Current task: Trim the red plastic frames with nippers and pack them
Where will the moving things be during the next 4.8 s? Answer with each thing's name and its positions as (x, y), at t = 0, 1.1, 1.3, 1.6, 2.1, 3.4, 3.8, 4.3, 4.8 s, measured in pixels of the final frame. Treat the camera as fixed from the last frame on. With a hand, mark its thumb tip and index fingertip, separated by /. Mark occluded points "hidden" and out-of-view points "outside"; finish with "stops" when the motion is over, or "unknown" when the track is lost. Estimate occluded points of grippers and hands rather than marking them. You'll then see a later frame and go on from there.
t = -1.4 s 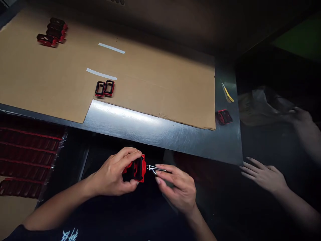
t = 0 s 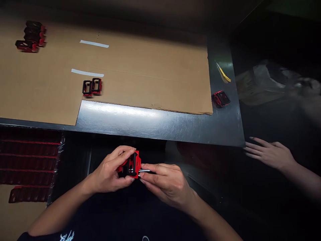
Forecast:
small metal nippers: (145, 171) (153, 116) stops
red and black plastic frame: (135, 165) (116, 158) (120, 156) (127, 156) (124, 156) (128, 158) (91, 172) outside outside
red and black plastic frame: (122, 169) hidden hidden (117, 158) (117, 159) (111, 157) hidden hidden hidden
left hand: (132, 174)/(139, 149) (120, 171)/(119, 141) (125, 171)/(121, 142) (128, 169)/(122, 141) (129, 170)/(123, 141) (118, 167)/(123, 145) (109, 170)/(112, 156) outside outside
right hand: (144, 179)/(139, 178) (152, 121)/(155, 113) (150, 135)/(148, 132) (133, 162)/(126, 156) (133, 167)/(124, 161) (134, 164)/(139, 154) (121, 162)/(118, 153) (118, 157)/(120, 148) (117, 157)/(119, 151)

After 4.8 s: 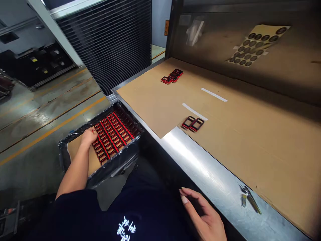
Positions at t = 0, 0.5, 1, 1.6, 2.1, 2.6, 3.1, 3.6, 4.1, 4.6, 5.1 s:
red and black plastic frame: (96, 140) (104, 142) (115, 146) stops
red and black plastic frame: hidden (211, 208) (212, 215) (208, 218) (214, 221) (211, 214) (206, 214) (205, 217) (214, 221) (219, 228) (213, 223)
left hand: (104, 132)/(103, 131) (215, 199)/(225, 197) (206, 224)/(230, 204) (195, 226)/(217, 199) (193, 214)/(234, 213) (198, 226)/(215, 192) (199, 227)/(220, 200) (192, 219)/(225, 206) (197, 217)/(236, 213) (197, 217)/(235, 221) (206, 239)/(219, 190)
right hand: (183, 197)/(181, 190) (197, 212)/(203, 206) (200, 220)/(207, 213) (221, 240)/(215, 220) (221, 233)/(205, 222) (206, 231)/(205, 225) (201, 228)/(199, 225) (201, 228)/(197, 222) (206, 227)/(213, 210) (215, 232)/(218, 214) (223, 226)/(204, 209)

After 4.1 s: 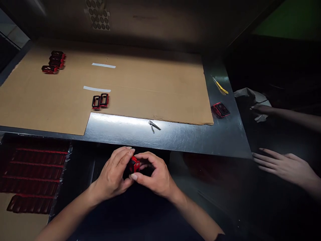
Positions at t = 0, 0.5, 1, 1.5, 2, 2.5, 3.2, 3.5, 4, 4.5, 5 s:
small metal nippers: (154, 125) (154, 125) (154, 125) (154, 125) (154, 125) (148, 157) (145, 177) (144, 179) (143, 181) (142, 167) (150, 129)
red and black plastic frame: (134, 165) (137, 166) (135, 167) (136, 165) (126, 162) (132, 169) (135, 172) (135, 173) (134, 174) (128, 170) (123, 169)
left hand: (132, 171)/(133, 151) (133, 170)/(125, 161) (139, 179)/(122, 145) (134, 174)/(134, 148) (129, 178)/(127, 149) (135, 184)/(129, 153) (137, 186)/(136, 157) (136, 186)/(136, 157) (137, 190)/(137, 158) (131, 187)/(126, 160) (128, 183)/(117, 160)
right hand: (132, 174)/(133, 158) (138, 171)/(134, 158) (139, 163)/(132, 161) (136, 164)/(135, 158) (147, 144)/(148, 135) (155, 161)/(152, 156) (145, 185)/(141, 184) (145, 187)/(140, 185) (144, 190)/(137, 188) (149, 172)/(145, 170) (151, 135)/(153, 129)

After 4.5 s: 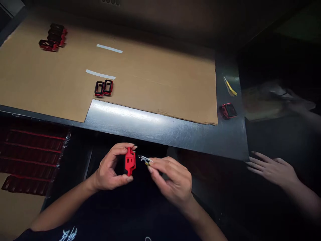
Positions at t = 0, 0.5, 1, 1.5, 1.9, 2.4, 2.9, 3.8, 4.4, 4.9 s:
small metal nippers: (145, 159) (155, 122) stops
red and black plastic frame: (130, 161) (126, 160) (133, 159) (134, 166) (136, 168) (135, 170) (135, 172) (134, 173) (134, 173) (134, 170)
left hand: (132, 178)/(129, 151) (129, 174)/(120, 151) (134, 172)/(132, 148) (135, 172)/(137, 159) (135, 175)/(138, 161) (134, 176)/(137, 165) (134, 178)/(137, 168) (133, 178)/(136, 167) (132, 179)/(135, 166) (133, 179)/(133, 158)
right hand: (152, 165)/(149, 163) (155, 128)/(158, 123) (139, 163)/(131, 158) (137, 162)/(132, 167) (141, 165)/(136, 172) (139, 166)/(138, 174) (140, 169)/(140, 178) (140, 170)/(135, 178) (137, 169)/(136, 177) (142, 155)/(138, 172)

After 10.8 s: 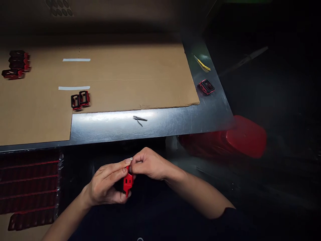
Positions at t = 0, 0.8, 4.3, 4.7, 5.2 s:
red and black plastic frame: hidden hidden (131, 147) (110, 148) (126, 154)
left hand: (129, 187)/(128, 167) (129, 186)/(124, 166) outside (108, 160)/(106, 136) (124, 157)/(121, 139)
right hand: (131, 170)/(134, 176) (133, 156)/(136, 162) (127, 153)/(131, 142) (115, 157)/(100, 148) (126, 169)/(124, 138)

